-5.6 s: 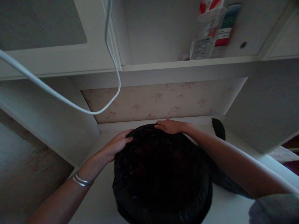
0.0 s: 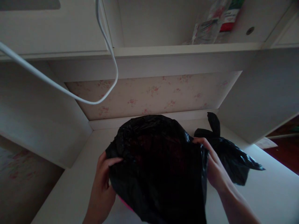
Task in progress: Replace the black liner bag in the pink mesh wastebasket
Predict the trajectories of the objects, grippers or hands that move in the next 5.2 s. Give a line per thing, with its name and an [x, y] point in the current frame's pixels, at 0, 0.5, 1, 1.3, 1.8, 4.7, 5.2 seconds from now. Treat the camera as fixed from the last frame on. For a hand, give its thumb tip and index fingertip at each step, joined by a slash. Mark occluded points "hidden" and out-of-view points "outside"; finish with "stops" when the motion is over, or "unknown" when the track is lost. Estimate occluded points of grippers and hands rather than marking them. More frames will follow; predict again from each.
open black liner bag: [158, 168] [155, 153] [158, 154] [160, 153] [162, 149] hidden [93, 172]
left hand: [120, 169]/[121, 162] [100, 152]/[104, 147] [117, 135]/[121, 137] [119, 132]/[117, 126] [124, 120]/[119, 111] unknown
right hand: [198, 145]/[191, 147] [198, 130]/[187, 128] [191, 126]/[181, 130] [180, 125]/[177, 121] [178, 111]/[177, 106] [205, 157]/[202, 155] [236, 155]/[231, 152]

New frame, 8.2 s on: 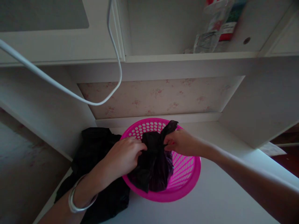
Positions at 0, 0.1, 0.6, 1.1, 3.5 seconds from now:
filled black trash bag: [154, 162] [154, 161] [157, 159] [157, 157] [163, 163]
left hand: [136, 152]/[146, 153] [137, 151]/[143, 153] [136, 149]/[141, 156] [136, 147]/[137, 149] [122, 171]/[117, 161]
right hand: [167, 147]/[165, 149] [169, 144]/[167, 147] [174, 141]/[174, 144] [176, 141]/[176, 144] [207, 145]/[201, 141]

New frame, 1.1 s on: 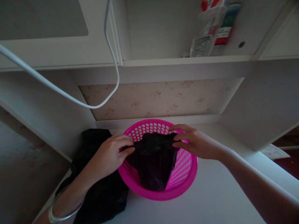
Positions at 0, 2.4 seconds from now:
filled black trash bag: [154, 160] [160, 166]
left hand: [134, 149]/[135, 151] [120, 173]/[115, 163]
right hand: [174, 143]/[174, 147] [204, 148]/[199, 144]

